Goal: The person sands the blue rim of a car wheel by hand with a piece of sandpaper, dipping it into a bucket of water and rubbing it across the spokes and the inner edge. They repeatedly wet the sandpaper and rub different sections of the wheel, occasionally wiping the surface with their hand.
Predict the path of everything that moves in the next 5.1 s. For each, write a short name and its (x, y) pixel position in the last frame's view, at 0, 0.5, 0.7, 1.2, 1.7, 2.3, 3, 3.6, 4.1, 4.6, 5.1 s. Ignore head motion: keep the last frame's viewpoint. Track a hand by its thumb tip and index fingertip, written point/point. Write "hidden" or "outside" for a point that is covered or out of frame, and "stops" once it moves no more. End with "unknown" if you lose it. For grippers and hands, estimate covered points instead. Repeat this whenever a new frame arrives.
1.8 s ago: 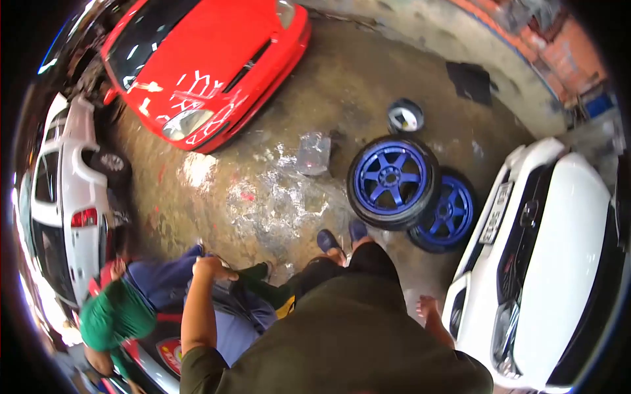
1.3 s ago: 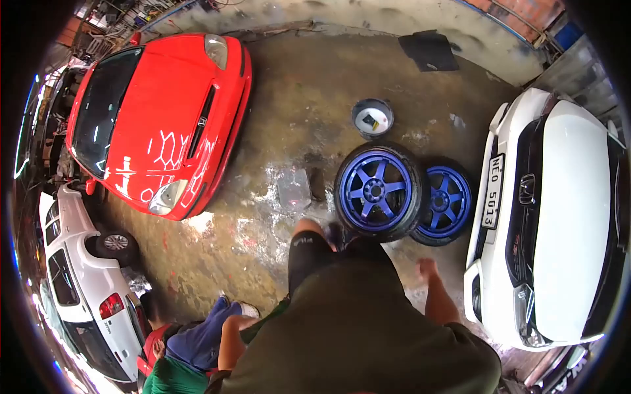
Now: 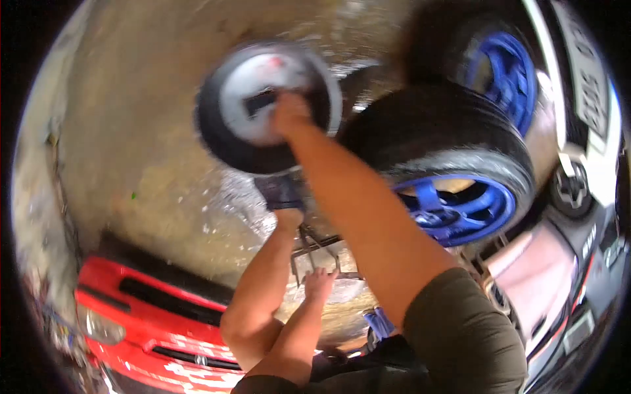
dark sandpaper with yellow pad: (260, 101) (293, 122) (300, 136) (273, 103) (343, 208) (455, 235) (479, 232) (492, 237) (456, 233) (470, 213) (450, 234)
small plastic-covered metal stool: (325, 276) (298, 244) (310, 256) (306, 260) (306, 260) hidden hidden hidden hidden hidden hidden
left hand: (331, 282)/(335, 271) (325, 268)/(327, 261) (337, 272)/(340, 262) (344, 314)/(355, 299) (350, 323)/(369, 305) (424, 322)/(446, 308) (431, 304)/(453, 284) (425, 298)/(447, 279) (420, 297)/(440, 278) (422, 300)/(443, 281) (412, 314)/(436, 298)
right hand: (274, 111)/(280, 101) (291, 164)/(286, 156) (290, 184)/(295, 178) (271, 113)/(282, 100) (347, 206)/(350, 191) (439, 229)/(466, 226) (455, 220)/(481, 226) (475, 233)/(492, 230) (438, 231)/(465, 224) (447, 212)/(478, 204) (430, 232)/(454, 228)

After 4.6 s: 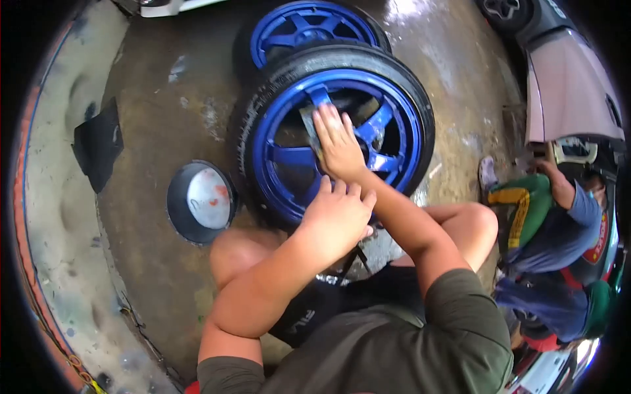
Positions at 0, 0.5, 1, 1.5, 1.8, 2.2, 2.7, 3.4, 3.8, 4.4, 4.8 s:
dark sandpaper with yellow pad: (314, 126) (368, 154) (381, 108) (383, 113) (385, 110) (392, 120) (390, 139) (383, 166) (366, 171) (375, 170) (399, 169)
left hand: (365, 229)/(367, 192) (374, 252)/(382, 213) (368, 240)/(375, 203) (369, 241)/(374, 204) (370, 243)/(376, 206) (375, 239)/(382, 203) (377, 235)/(380, 202) (351, 242)/(355, 202) (356, 244)/(361, 205) (345, 252)/(347, 212) (351, 246)/(353, 206)
right hand: (322, 146)/(318, 114) (366, 173)/(373, 147) (383, 119)/(384, 101) (386, 125)/(383, 104) (390, 127)/(389, 102) (395, 136)/(395, 108) (393, 162)/(397, 132) (359, 177)/(387, 162) (353, 182)/(378, 161) (364, 178)/(389, 160) (394, 172)/(406, 157)

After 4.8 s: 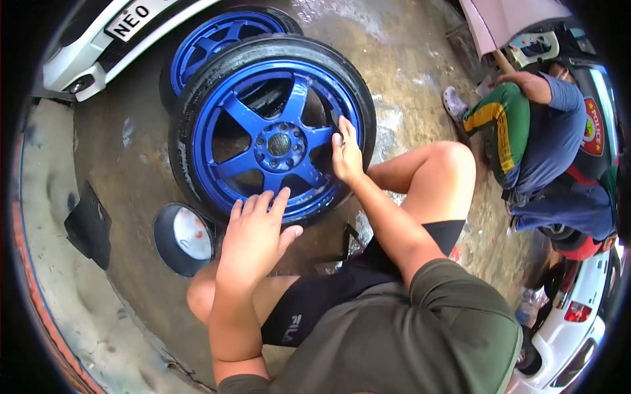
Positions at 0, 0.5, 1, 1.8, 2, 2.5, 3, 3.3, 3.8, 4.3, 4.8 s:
dark sandpaper with yellow pad: (340, 134) (346, 138) (347, 141) (338, 135) (336, 137) (341, 132) (331, 122) (313, 132) (330, 129) (305, 135) (309, 129)
left hand: (298, 229)/(284, 190) (307, 225)/(296, 188) (313, 223)/(303, 185) (315, 221)/(305, 184) (315, 220)/(307, 184) (324, 214)/(317, 177) (315, 214)/(306, 177) (313, 214)/(304, 176) (313, 214)/(304, 177) (318, 215)/(309, 177) (320, 221)/(312, 183)
right hand: (334, 139)/(344, 120) (339, 145)/(346, 126) (339, 146)/(334, 148) (331, 153)/(346, 127) (330, 151)/(347, 127) (329, 144)/(346, 127) (337, 143)/(340, 120) (333, 143)/(327, 127) (344, 141)/(340, 122) (326, 151)/(316, 127) (307, 148)/(314, 120)

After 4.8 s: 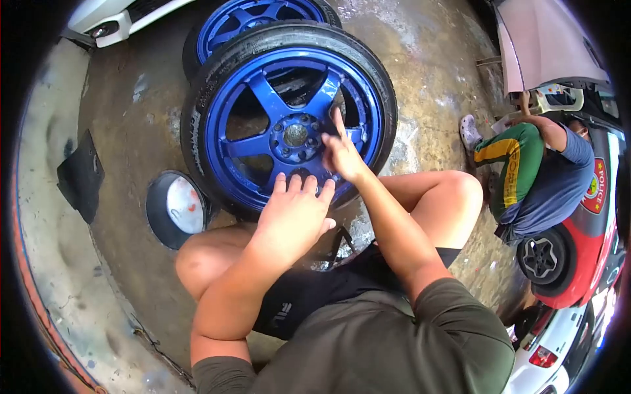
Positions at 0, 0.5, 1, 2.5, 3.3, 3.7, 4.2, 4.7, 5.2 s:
dark sandpaper with yellow pad: (331, 126) hidden hidden hidden (354, 136) (370, 118) (343, 90) stops
left hand: (327, 222)/(327, 183) (328, 228)/(325, 188) (316, 225)/(309, 189) (327, 232)/(325, 199) (335, 233)/(335, 195) (337, 230)/(339, 191) (336, 232)/(335, 192) (336, 236)/(338, 194) (339, 236)/(342, 194)
right hand: (326, 145)/(337, 118) (328, 130)/(335, 113) (337, 144)/(333, 117) (348, 143)/(344, 122) (366, 146)/(355, 125) (375, 121)/(365, 115) (335, 84)/(333, 89) (336, 93)/(344, 80) (338, 93)/(343, 81)

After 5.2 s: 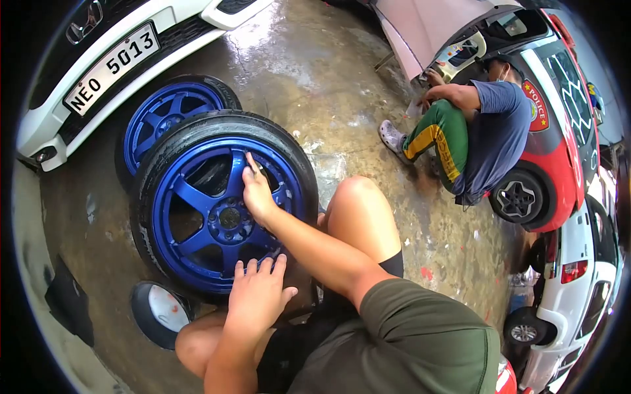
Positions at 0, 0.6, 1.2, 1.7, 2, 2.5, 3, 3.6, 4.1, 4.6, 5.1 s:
dark sandpaper with yellow pad: (252, 164) (250, 176) (250, 172) (252, 171) (252, 163) (252, 171) (239, 168) (223, 165) (225, 178) (222, 167) (223, 164)
left hand: (291, 292)/(279, 256) (287, 293)/(275, 259) (291, 290)/(280, 256) (295, 289)/(284, 255) (292, 287)/(280, 256) (293, 288)/(279, 257) (288, 287)/(272, 257) (284, 289)/(268, 263) (288, 283)/(271, 254) (283, 281)/(267, 254) (281, 283)/(267, 255)
right hand: (245, 170)/(248, 156) (245, 173)/(247, 161) (245, 173)/(245, 168) (240, 172)/(240, 174) (249, 161)/(239, 168) (248, 173)/(241, 176) (241, 204)/(221, 189) (242, 182)/(224, 169) (239, 197)/(223, 175) (234, 194)/(222, 168) (242, 191)/(225, 171)

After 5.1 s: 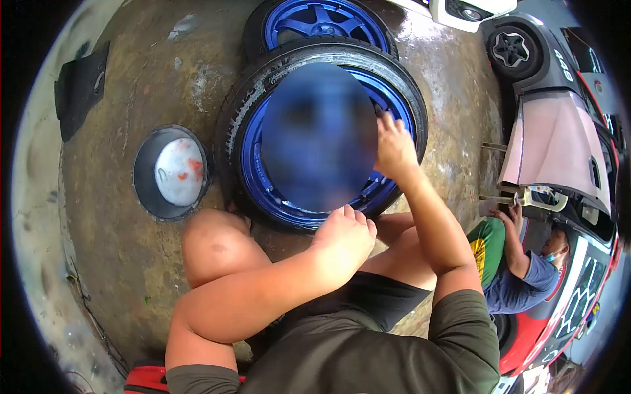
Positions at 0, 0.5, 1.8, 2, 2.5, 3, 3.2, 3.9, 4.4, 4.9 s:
dark sandpaper with yellow pad: (380, 114) hidden (382, 121) (374, 128) (359, 131) (349, 124) (346, 121) (343, 107) (341, 96) hidden
left hand: (352, 250)/(362, 219) (357, 245)/(366, 219) (351, 257)/(360, 222) (351, 256)/(360, 221) (355, 255)/(364, 221) (359, 254)/(365, 228) (358, 250)/(362, 223) (353, 247)/(358, 225) (348, 257)/(356, 225) (352, 264)/(360, 230)
right hand: (372, 148)/(375, 121) (376, 145)/(372, 126) (383, 142)/(379, 120) (384, 141)/(380, 121) (362, 143)/(363, 125) (347, 130)/(346, 120) (347, 131)/(345, 122) (343, 129)/(343, 120) (344, 101)/(343, 89) (349, 115)/(345, 97)

